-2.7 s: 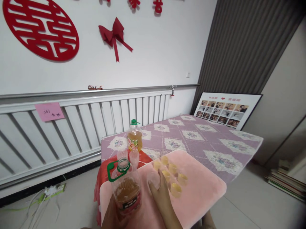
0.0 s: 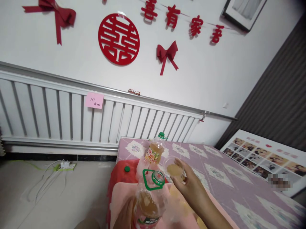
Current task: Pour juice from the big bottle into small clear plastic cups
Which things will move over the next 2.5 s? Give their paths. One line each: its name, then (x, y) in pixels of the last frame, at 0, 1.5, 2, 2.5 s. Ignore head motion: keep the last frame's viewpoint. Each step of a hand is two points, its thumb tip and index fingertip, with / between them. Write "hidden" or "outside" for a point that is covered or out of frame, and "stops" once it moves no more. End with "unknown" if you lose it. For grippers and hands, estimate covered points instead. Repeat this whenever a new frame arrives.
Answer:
right hand: (174, 174)/(173, 159) (176, 171)/(170, 157) (176, 170)/(170, 155) (177, 169)/(171, 154)

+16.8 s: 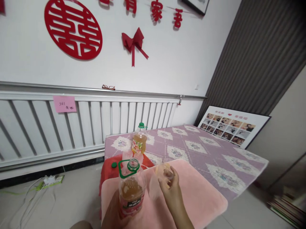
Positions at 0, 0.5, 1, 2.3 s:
small clear plastic cup: (164, 173) (162, 175) (158, 181) (157, 183)
left hand: (132, 213)/(127, 189) (133, 214)/(127, 186) (131, 218)/(126, 188) (137, 205)/(133, 186)
right hand: (161, 176)/(170, 166) (160, 179)/(166, 167) (157, 182)/(164, 170) (171, 182)/(172, 181)

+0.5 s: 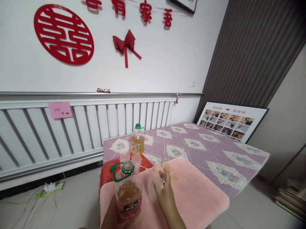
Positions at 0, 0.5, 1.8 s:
small clear plastic cup: (159, 175) (155, 182) (155, 184)
left hand: (131, 218)/(125, 189) (130, 222)/(124, 191) (135, 208)/(131, 189)
right hand: (156, 179)/(163, 167) (154, 183)/(161, 170) (169, 182)/(170, 181)

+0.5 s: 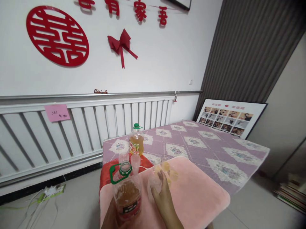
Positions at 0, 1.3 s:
left hand: (130, 223)/(124, 192) (135, 209)/(131, 190)
right hand: (153, 183)/(160, 170) (169, 182)/(169, 180)

